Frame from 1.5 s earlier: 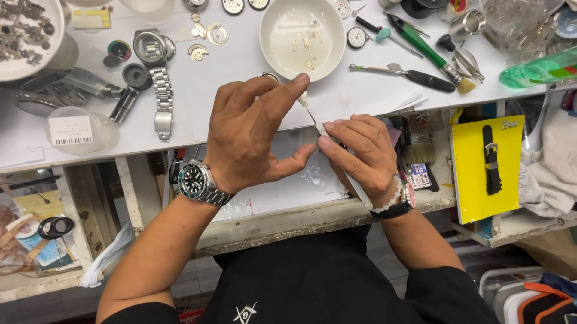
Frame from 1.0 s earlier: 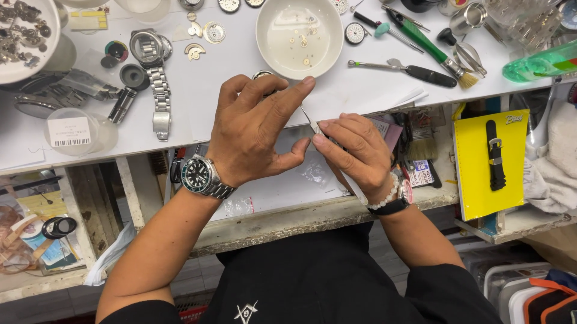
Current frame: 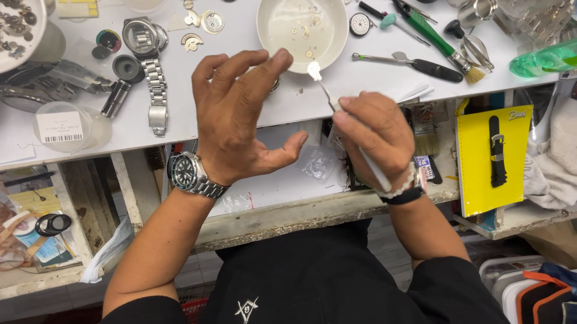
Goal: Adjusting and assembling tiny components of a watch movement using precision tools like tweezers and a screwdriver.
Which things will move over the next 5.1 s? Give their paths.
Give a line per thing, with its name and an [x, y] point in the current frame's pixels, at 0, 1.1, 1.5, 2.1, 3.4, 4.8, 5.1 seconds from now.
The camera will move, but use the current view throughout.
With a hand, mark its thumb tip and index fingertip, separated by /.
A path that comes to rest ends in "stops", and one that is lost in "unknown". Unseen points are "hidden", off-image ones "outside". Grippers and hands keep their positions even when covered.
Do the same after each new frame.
steel tweezers: [357, 140] [378, 107] [348, 134] [345, 135] [332, 123] [326, 123] [325, 129]
left hand: [307, 125]/[283, 60] [279, 97]/[215, 10] [272, 90]/[219, 15] [273, 92]/[228, 21] [272, 96]/[225, 22] [271, 100]/[225, 18] [270, 100]/[226, 20]
right hand: [335, 119]/[337, 115] [358, 98]/[366, 84] [329, 125]/[333, 116] [325, 124]/[330, 116] [315, 119]/[321, 103] [311, 121]/[321, 107] [304, 123]/[311, 110]

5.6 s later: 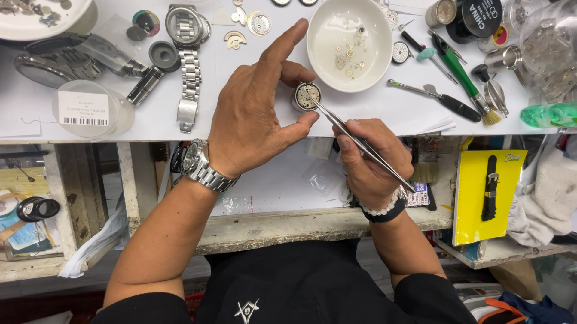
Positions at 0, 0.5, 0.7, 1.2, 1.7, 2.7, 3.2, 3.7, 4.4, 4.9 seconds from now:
steel tweezers: [364, 147] [374, 141] [395, 128] [366, 145] [393, 144] [364, 149] [362, 147] [377, 146] [360, 148] [360, 147]
right hand: [342, 136]/[350, 126] [356, 133]/[365, 120] [377, 115]/[392, 102] [345, 133]/[353, 124] [376, 133]/[388, 122] [343, 139]/[354, 128] [342, 136]/[350, 128] [357, 136]/[368, 125] [339, 138]/[349, 128] [340, 138]/[347, 129]

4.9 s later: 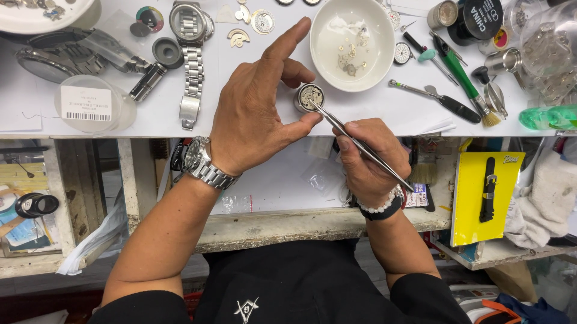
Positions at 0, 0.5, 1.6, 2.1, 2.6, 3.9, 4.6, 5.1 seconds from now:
steel tweezers: [362, 146] [397, 133] hidden [389, 116] stops
small screwdriver with green band: [415, 90] [415, 90] [415, 90] [418, 89] [429, 68] [330, 87] stops
right hand: [342, 137]/[349, 128] [374, 116]/[388, 107] [391, 115]/[392, 98] [411, 87]/[418, 84] [417, 65]/[452, 58] [330, 92]/[361, 69] [330, 94]/[360, 72] [321, 86]/[352, 68]

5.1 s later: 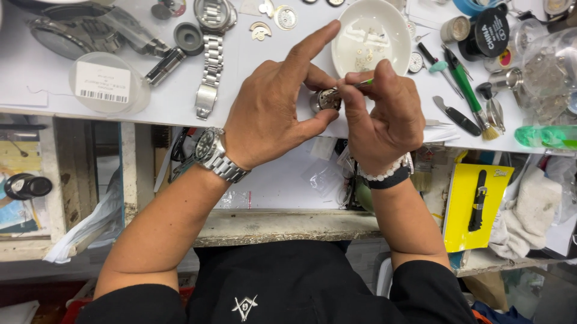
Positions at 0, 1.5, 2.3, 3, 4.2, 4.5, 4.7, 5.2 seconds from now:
steel tweezers: [413, 121] [413, 121] [413, 121] [413, 121] [383, 158] [382, 156] stops
small screwdriver with green band: [355, 85] [351, 86] [389, 80] [434, 104] stops
watch movement in round holder: [328, 100] [329, 101] [331, 100] [339, 98] stops
left hand: [334, 111]/[333, 27] [334, 109]/[334, 39] [334, 114]/[327, 30] [336, 112]/[336, 27] [339, 109]/[343, 47] [340, 102]/[352, 63] [344, 107]/[352, 61] [346, 100]/[350, 90]
right hand: [346, 85]/[386, 69] [363, 83]/[383, 59] [404, 77]/[439, 60] [422, 119]/[421, 105] [364, 150]/[371, 140] stops

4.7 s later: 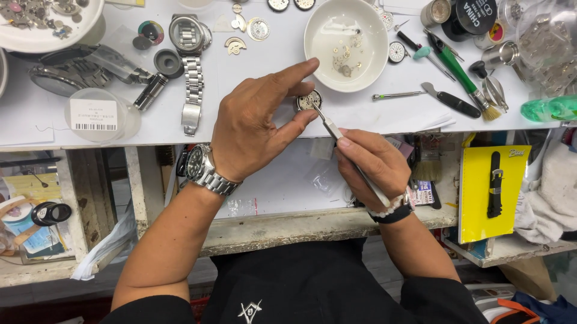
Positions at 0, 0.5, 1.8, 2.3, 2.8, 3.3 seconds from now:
steel tweezers: [352, 157] [355, 153] [355, 158] [390, 135] [413, 156] [363, 153]
left hand: [317, 110]/[311, 66] [315, 103]/[316, 94] [313, 106]/[310, 66] [315, 112]/[302, 55] stops
right hand: [340, 152]/[341, 143] [342, 149]/[345, 139] [343, 153]/[344, 145] [376, 127]/[389, 118] [392, 150]/[401, 135] [346, 149]/[353, 137]

